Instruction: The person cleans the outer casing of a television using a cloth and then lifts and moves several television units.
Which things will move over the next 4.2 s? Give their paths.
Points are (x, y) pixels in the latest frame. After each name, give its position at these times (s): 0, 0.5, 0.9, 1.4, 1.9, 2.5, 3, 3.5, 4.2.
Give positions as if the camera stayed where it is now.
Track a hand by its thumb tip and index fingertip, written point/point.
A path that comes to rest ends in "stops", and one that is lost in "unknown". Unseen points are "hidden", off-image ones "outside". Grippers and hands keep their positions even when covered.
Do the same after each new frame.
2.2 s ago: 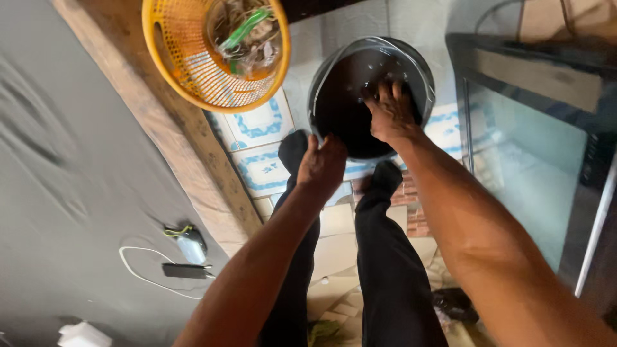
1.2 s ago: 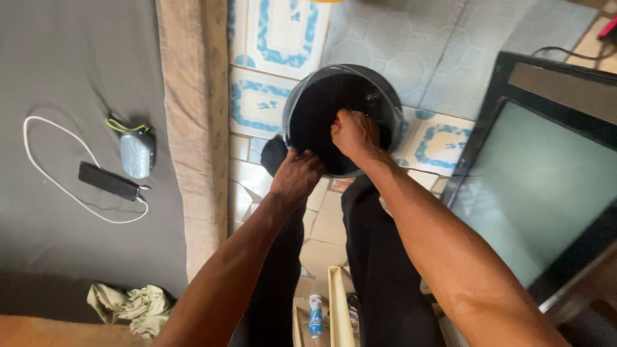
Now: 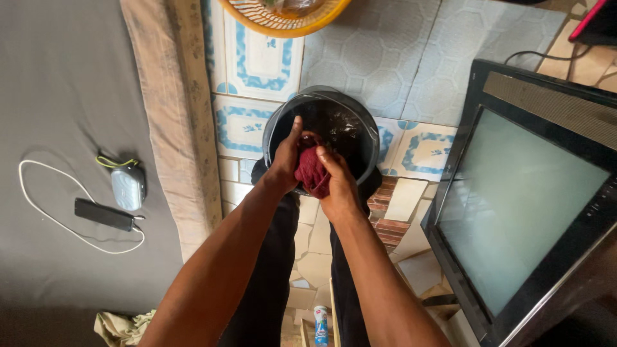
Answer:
dark red cloth: (311, 170) (316, 176) (319, 165) (315, 166) hidden hidden hidden (332, 195) (326, 203)
left hand: (299, 120)/(318, 136) (327, 149)/(326, 136) (325, 124)/(327, 129) (325, 119)/(321, 135) (324, 119)/(312, 131) (328, 149)/(318, 154) (331, 169)/(329, 168) (328, 139)/(325, 152) (265, 179)/(298, 165)
right hand: (325, 146)/(318, 144) (309, 170)/(305, 160) (304, 173)/(306, 166) (297, 174)/(303, 170) (293, 161)/(298, 160) (292, 194)/(303, 187) (306, 213)/(323, 212) (309, 207)/(330, 199) (344, 244)/(350, 209)

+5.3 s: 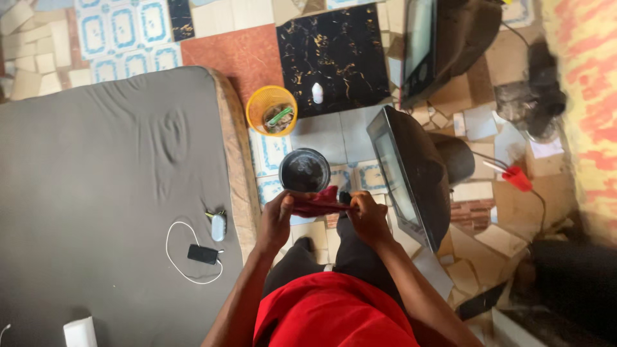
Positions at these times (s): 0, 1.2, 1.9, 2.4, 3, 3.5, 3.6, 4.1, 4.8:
dark red cloth: (317, 202) (420, 279) (459, 295) (444, 295) (435, 290) (436, 313) (444, 315) (470, 319) (469, 332)
left hand: (289, 194)/(307, 195) (410, 300)/(412, 277) (452, 331)/(457, 298) (435, 339)/(440, 295) (426, 314)/(434, 295) (428, 321)/(434, 308) (429, 319)/(433, 304) (440, 309)/(447, 306) (441, 306)/(459, 308)
right hand: (349, 204)/(353, 200) (402, 289)/(397, 285) (451, 304)/(443, 301) (443, 307)/(439, 301) (441, 307)/(449, 282) (446, 317)/(449, 304) (453, 322)/(461, 310) (509, 344)/(515, 331) (491, 346)/(470, 310)

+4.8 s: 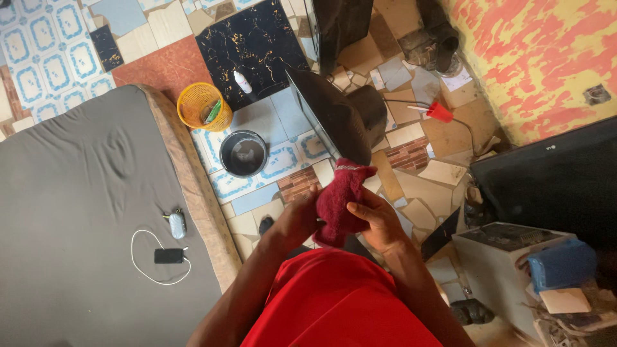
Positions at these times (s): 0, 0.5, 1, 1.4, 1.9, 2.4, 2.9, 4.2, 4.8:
dark red cloth: (342, 202) (353, 204) (345, 205) (342, 215) (338, 212) (344, 208) (341, 207) (353, 213) (346, 213)
left hand: (312, 186)/(336, 190) (327, 194)/(340, 200) (326, 199)/(327, 197) (312, 200)/(323, 199) (318, 210)/(327, 196) (320, 197)/(326, 185) (310, 192)/(326, 198) (327, 205)/(339, 190) (313, 194)/(329, 188)
right hand: (353, 203)/(342, 187) (367, 203)/(361, 188) (363, 204)/(362, 189) (360, 206)/(356, 195) (360, 203)/(352, 197) (370, 197)/(369, 187) (380, 197)/(358, 195) (375, 203)/(372, 199) (387, 201)/(371, 191)

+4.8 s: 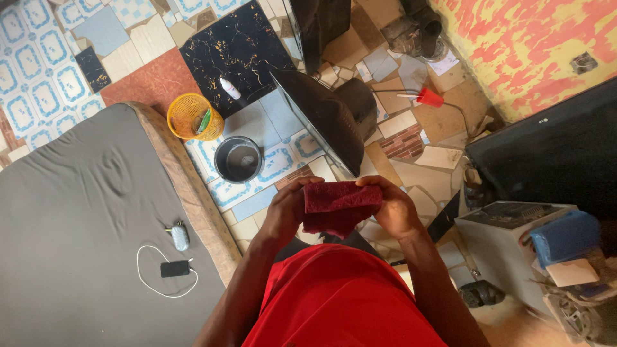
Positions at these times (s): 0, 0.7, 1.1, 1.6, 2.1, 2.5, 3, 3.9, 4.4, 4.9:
dark red cloth: (339, 206) (349, 199) (360, 195) (378, 145) (403, 85) (349, 80) (314, 103) (294, 73) (324, 107) (285, 81)
left hand: (304, 191)/(319, 183) (334, 208)/(333, 178) (339, 197)/(342, 187) (339, 134)/(348, 122) (379, 88)/(384, 87) (312, 116)/(304, 117) (312, 122)/(301, 120) stops
right hand: (378, 191)/(362, 182) (368, 195)/(364, 186) (384, 192)/(379, 177) (407, 143)/(401, 125) (428, 66)/(401, 77) (353, 89)/(349, 75) (323, 120)/(312, 112) (292, 92)/(286, 83) (332, 125)/(319, 118) (296, 99)/(284, 89)

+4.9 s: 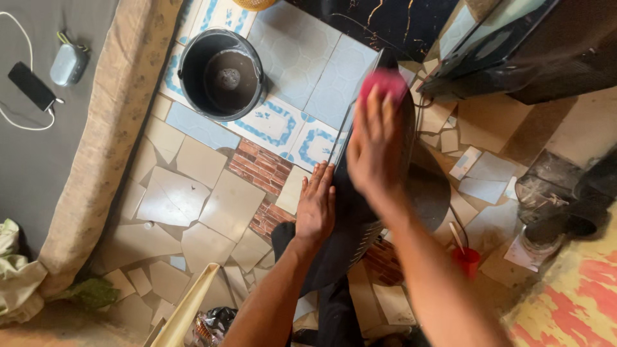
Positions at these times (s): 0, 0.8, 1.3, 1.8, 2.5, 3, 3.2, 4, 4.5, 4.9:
dark red cloth: (382, 93) (390, 105) (333, 244) (337, 248) (364, 260) (415, 194) (365, 240) (404, 209) (419, 53) (376, 124)
left hand: (332, 187)/(330, 164) (281, 204)/(286, 192) (270, 254)/(280, 244) (277, 221)/(286, 208) (318, 232)/(319, 207) (317, 231)/(318, 207) (318, 226)/(318, 203) (358, 185)/(364, 160) (354, 186)/(359, 159) (355, 189)/(343, 160)
right hand: (360, 132)/(365, 100) (365, 134)/(372, 109) (305, 262)/(313, 240) (307, 263)/(328, 246) (335, 269)/(359, 256) (390, 194)/(413, 183) (333, 258)/(354, 241) (385, 218)/(406, 204) (392, 76)/(414, 48) (357, 149)/(364, 121)

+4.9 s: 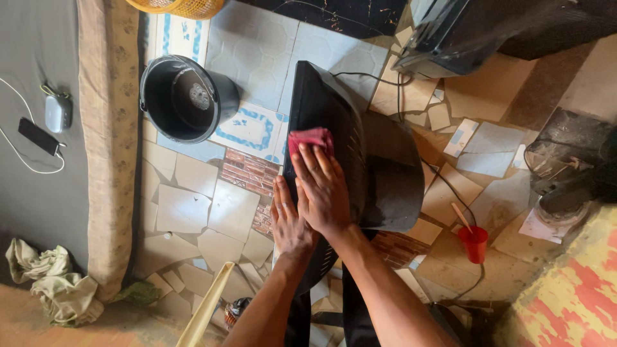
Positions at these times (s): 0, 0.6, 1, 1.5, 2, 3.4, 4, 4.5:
dark red cloth: (310, 147) (353, 97) (336, 225) (321, 162) (312, 281) (387, 171) (385, 192) (386, 155)
left hand: (314, 206)/(297, 180) (308, 204)/(302, 179) (306, 200)/(303, 177) (287, 206)/(286, 181) (326, 213)/(318, 183) (321, 217)/(329, 192) (323, 218)/(332, 193) (301, 216)/(311, 191)
right hand: (295, 176)/(297, 148) (334, 128)/(348, 102) (317, 257)/(319, 236) (313, 179)/(308, 157) (287, 291)/(311, 280) (374, 184)/(376, 166) (372, 206)/(372, 187) (362, 154)/(365, 154)

